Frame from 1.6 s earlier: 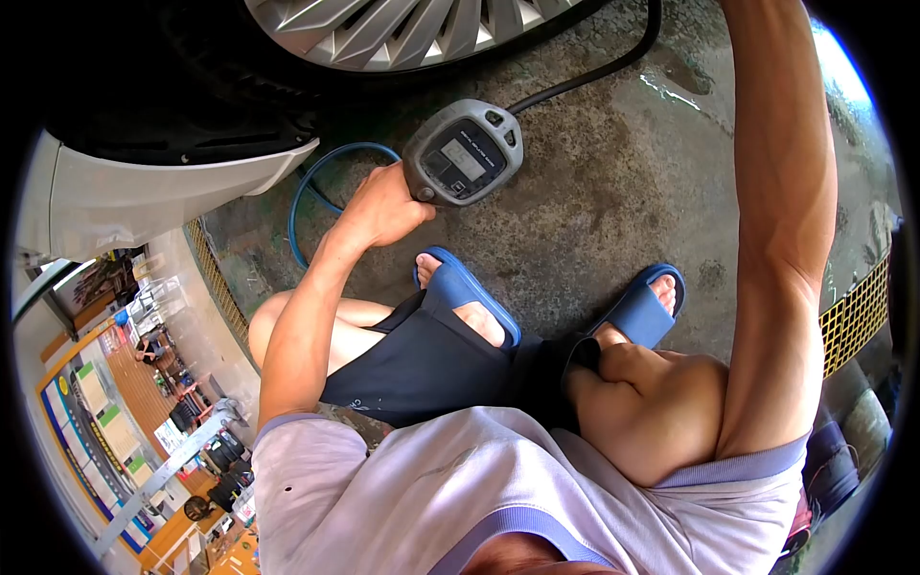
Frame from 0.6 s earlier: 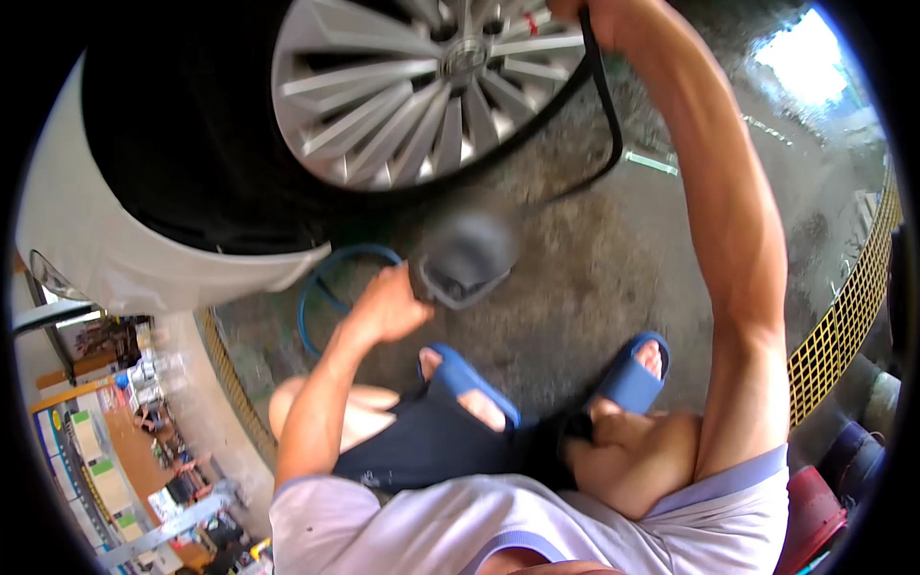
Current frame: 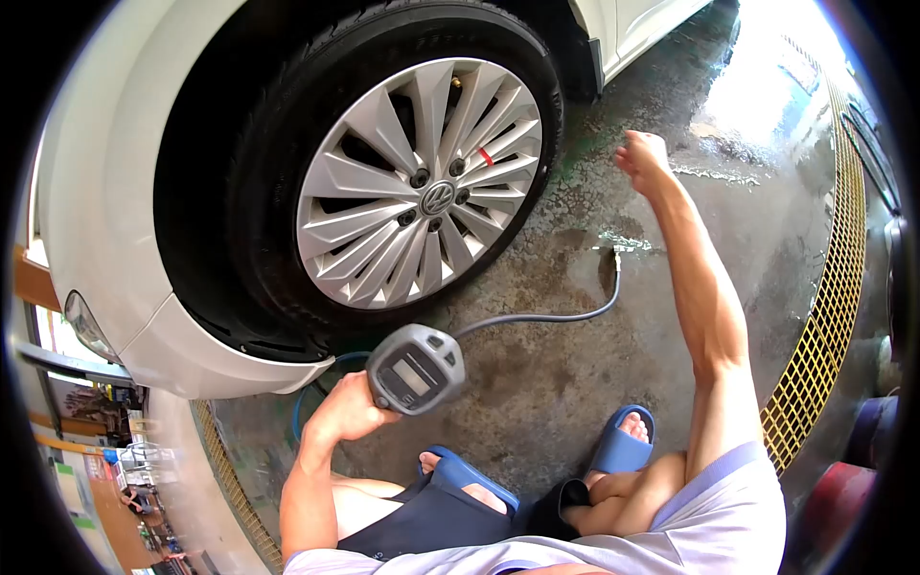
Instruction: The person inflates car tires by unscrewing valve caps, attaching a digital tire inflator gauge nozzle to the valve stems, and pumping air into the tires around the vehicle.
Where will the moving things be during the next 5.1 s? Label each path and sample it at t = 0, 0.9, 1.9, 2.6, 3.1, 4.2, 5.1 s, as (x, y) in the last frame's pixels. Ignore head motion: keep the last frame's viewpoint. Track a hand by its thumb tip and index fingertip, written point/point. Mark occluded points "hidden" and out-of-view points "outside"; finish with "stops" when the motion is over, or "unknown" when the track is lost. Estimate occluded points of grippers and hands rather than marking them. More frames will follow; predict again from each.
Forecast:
digital tire inflator gauge with nozzle: (415, 369) (483, 421) (493, 431) stops
blue air hose: (300, 402) (395, 374) (397, 376) stops
left hand: (395, 416)/(397, 390) (435, 444)/(455, 396) (444, 458)/(462, 404) (448, 463)/(463, 402) (441, 456)/(464, 402) (445, 464)/(462, 404) (446, 463)/(464, 403)
right hand: (627, 136)/(622, 133) (459, 84)/(471, 77) (453, 82)/(465, 88) (454, 86)/(466, 89) (460, 94)/(472, 79) (457, 92)/(464, 80) (465, 90)/(466, 74)

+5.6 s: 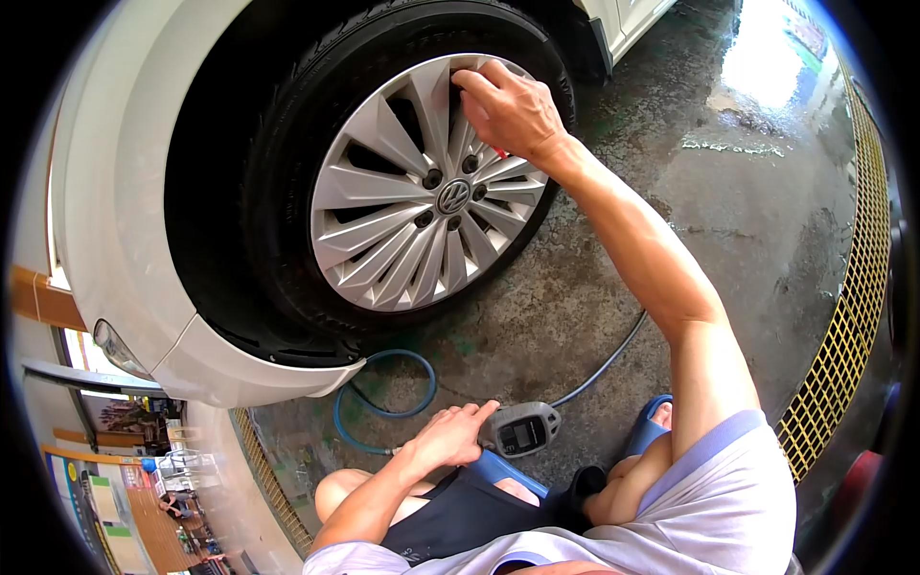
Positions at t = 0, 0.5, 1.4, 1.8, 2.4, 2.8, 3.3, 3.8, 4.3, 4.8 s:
digital tire inflator gauge with nozzle: (523, 430) (523, 430) (523, 429) (523, 428) (521, 425) (548, 418) (561, 516) hidden outside (151, 544)
blue air hose: (431, 374) (430, 374) (429, 371) (428, 369) (431, 365) (425, 350) (331, 406) (176, 552) (156, 574) (129, 511)
left hand: (469, 448)/(492, 402) (471, 451)/(493, 403) (470, 444)/(492, 402) (470, 444)/(492, 401) (470, 439)/(492, 397) (490, 430)/(510, 385) (492, 534)/(516, 484) unknown
right hand: (462, 90)/(461, 75) (466, 90)/(468, 78) (458, 90)/(463, 77) (463, 91)/(464, 80) (458, 86)/(466, 80) (456, 117)/(470, 86) (493, 402)/(524, 381) unknown

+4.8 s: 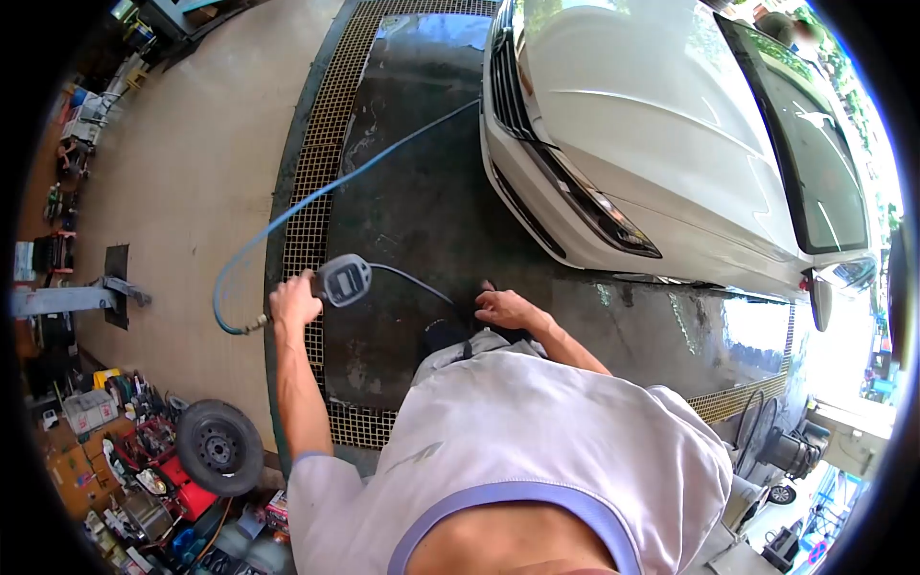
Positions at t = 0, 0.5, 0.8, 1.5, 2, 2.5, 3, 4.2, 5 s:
digital tire inflator gauge with nozzle: (344, 280) (241, 164) (241, 100) outside outside outside outside outside (726, 13)
blue air hose: (295, 210) (305, 126) (309, 82) outside outside outside outside outside (728, 22)
left hand: (311, 297)/(308, 276) (219, 184)/(214, 168) (227, 111)/(223, 111) outside outside outside outside outside (726, 15)/(724, 15)
right hand: (480, 313)/(481, 302) (447, 132)/(448, 131) (410, 54)/(414, 59) outside outside outside outside (706, 25)/(704, 27) (722, 38)/(719, 38)

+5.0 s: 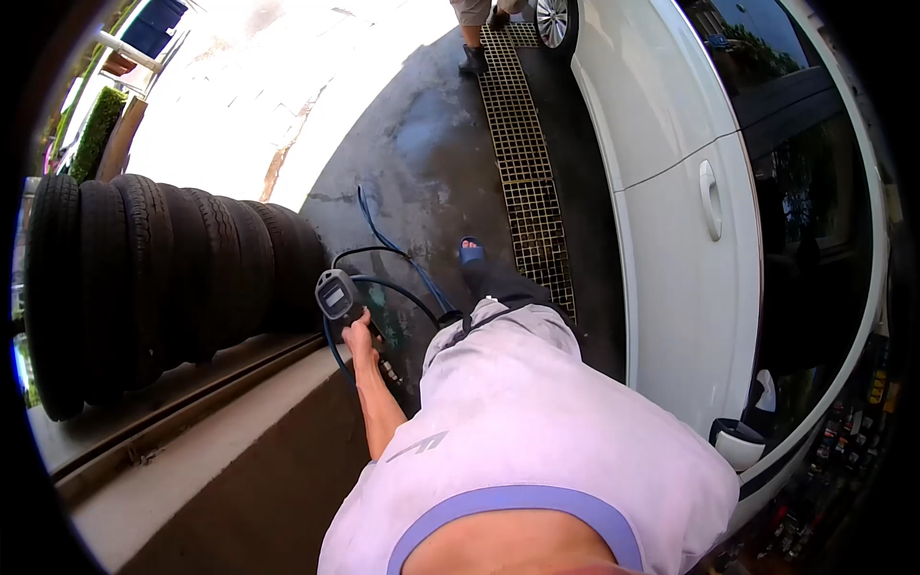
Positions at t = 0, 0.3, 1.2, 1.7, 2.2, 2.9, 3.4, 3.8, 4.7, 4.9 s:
digital tire inflator gauge with nozzle: (338, 296) (291, 241) (309, 42) outside outside outside outside outside outside outside
blue air hose: (400, 290) (343, 222) (337, 42) outside outside outside outside outside outside outside
left hand: (365, 307)/(365, 310) (321, 244)/(320, 247) (318, 56)/(315, 57) outside outside outside outside outside outside outside
right hand: (590, 374)/(585, 377) (569, 135)/(567, 140) (444, 132)/(451, 132) outside/(463, 2) (411, 29)/(408, 33) outside outside outside outside outside

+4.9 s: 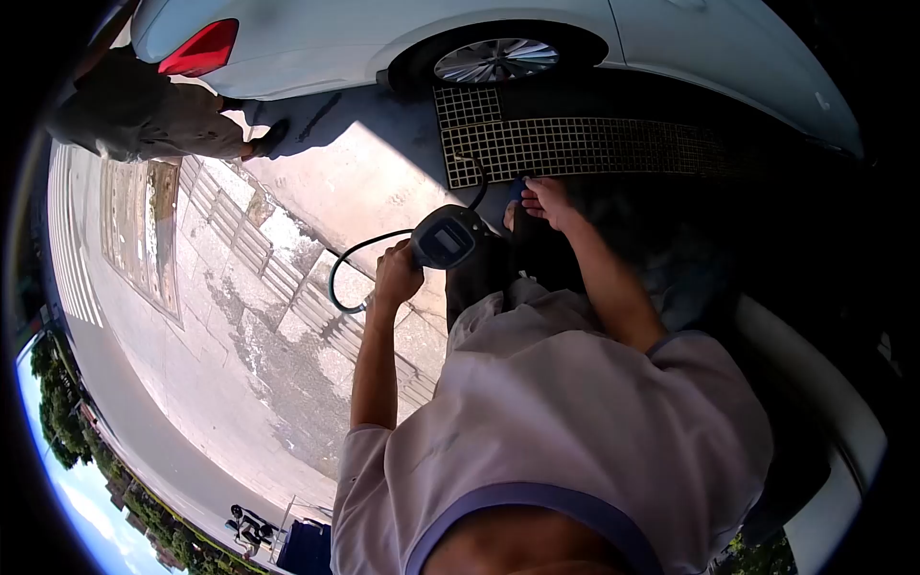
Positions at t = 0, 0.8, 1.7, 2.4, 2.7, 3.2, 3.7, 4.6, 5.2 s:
digital tire inflator gauge with nozzle: (447, 239) (481, 132) (471, 120) (475, 111) (481, 109) (486, 108) (485, 107) (476, 109) (477, 109)
blue air hose: (341, 260) (403, 101) (423, 96) (411, 106) (409, 107) (410, 107) (413, 107) (427, 109) (431, 110)
left hand: (415, 261)/(421, 249) (468, 139)/(471, 111) (451, 120)/(466, 102) (452, 119)/(461, 101) (458, 117)/(464, 102) stops
right hand: (526, 180)/(524, 184) (538, 90)/(537, 94) (528, 69)/(529, 69) stops

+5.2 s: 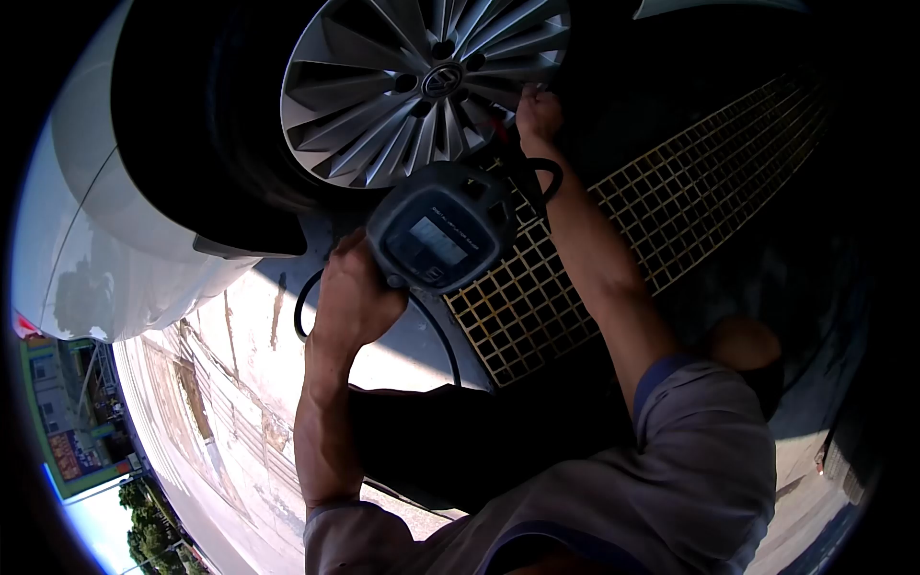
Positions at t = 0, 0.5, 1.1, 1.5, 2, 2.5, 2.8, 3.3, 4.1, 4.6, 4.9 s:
blue air hose: (300, 299) (301, 300) (303, 302) (302, 302) (303, 301) (302, 303) (300, 303) (288, 350) (281, 361) (287, 351) (291, 346)
left hand: (399, 270)/(401, 237) (396, 274)/(400, 242) (399, 275)/(400, 248) (397, 280)/(397, 253) (399, 279)/(400, 251) (399, 282)/(401, 254) (397, 282)/(400, 251) (410, 292)/(398, 236) (409, 299)/(394, 248) (416, 294)/(401, 250) (419, 286)/(403, 254)
right hand: (527, 85)/(531, 94) (525, 83)/(533, 90) (523, 85)/(532, 93) (525, 85)/(534, 93) (523, 84)/(533, 90) (525, 83)/(535, 88) (525, 84)/(531, 94) (441, 170)/(442, 141) (440, 200)/(423, 171) (435, 215)/(416, 183) (452, 205)/(433, 173)

